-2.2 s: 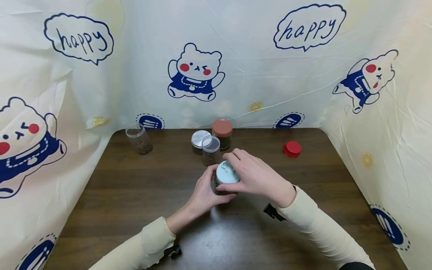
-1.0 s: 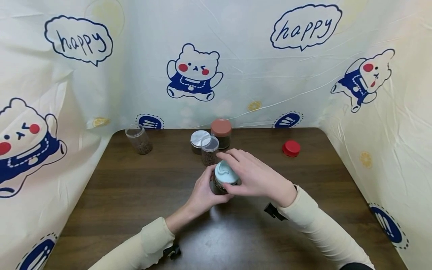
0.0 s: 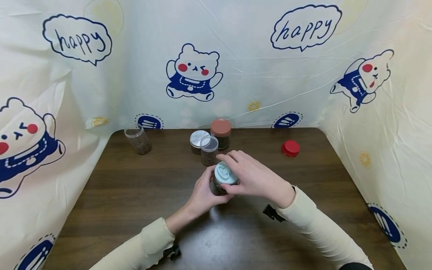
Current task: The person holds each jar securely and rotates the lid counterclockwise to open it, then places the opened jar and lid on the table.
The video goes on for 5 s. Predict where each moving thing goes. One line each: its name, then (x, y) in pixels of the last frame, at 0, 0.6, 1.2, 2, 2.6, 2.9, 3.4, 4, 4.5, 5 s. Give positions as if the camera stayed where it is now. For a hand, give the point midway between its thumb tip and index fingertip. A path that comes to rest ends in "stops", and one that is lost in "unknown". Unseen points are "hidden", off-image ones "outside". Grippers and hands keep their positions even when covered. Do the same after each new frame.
light blue lid: (226, 173) (224, 172) (224, 172) (224, 173) (231, 168) (246, 162) (279, 150) (306, 142) (306, 149) (304, 149)
right hand: (213, 171) (211, 171) (210, 171) (210, 171) (219, 164) (235, 159) (271, 148) (301, 142) (301, 148) (298, 148)

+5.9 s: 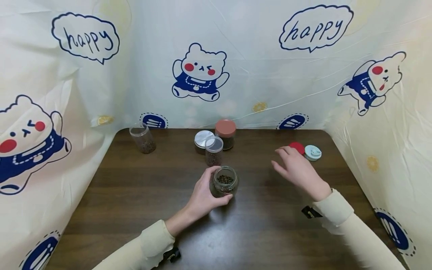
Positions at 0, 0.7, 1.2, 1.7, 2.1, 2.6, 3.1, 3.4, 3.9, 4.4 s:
round glass jar with dark contents: (224, 182) (222, 180) (205, 170) (177, 150) (167, 147) (165, 145) stops
left hand: (220, 182) (218, 181) (200, 170) (168, 151) (158, 148) (157, 147) (156, 146) (154, 146) (153, 147) (162, 152)
right hand: (269, 158) (251, 179) (255, 180) (258, 182) (259, 184) (260, 186) (259, 188) stops

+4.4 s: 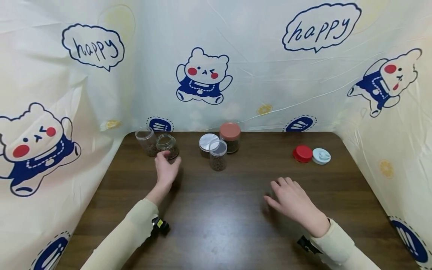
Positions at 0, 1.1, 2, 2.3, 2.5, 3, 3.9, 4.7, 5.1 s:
clear plastic jar with dark contents: (218, 157) (218, 157) (217, 158) (217, 158) (217, 159) (226, 166) (233, 187) stops
clear plastic lid: (218, 148) (218, 148) (217, 147) (216, 148) (217, 148) (227, 154) (247, 173) stops
left hand: (167, 155) (191, 172) (192, 173) (192, 175) (191, 175) (193, 176) (197, 178) (224, 185) (229, 186)
right hand: (263, 195) (253, 178) (208, 147) (206, 148) (207, 148) (217, 154) (234, 172) stops

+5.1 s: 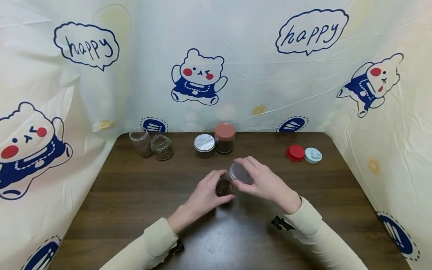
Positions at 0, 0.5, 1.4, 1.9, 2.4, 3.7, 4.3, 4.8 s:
clear plastic lid: (240, 173) (239, 175) (232, 174) (232, 175) (231, 177) stops
right hand: (228, 173) (227, 173) (231, 172) (222, 178) (221, 178) stops

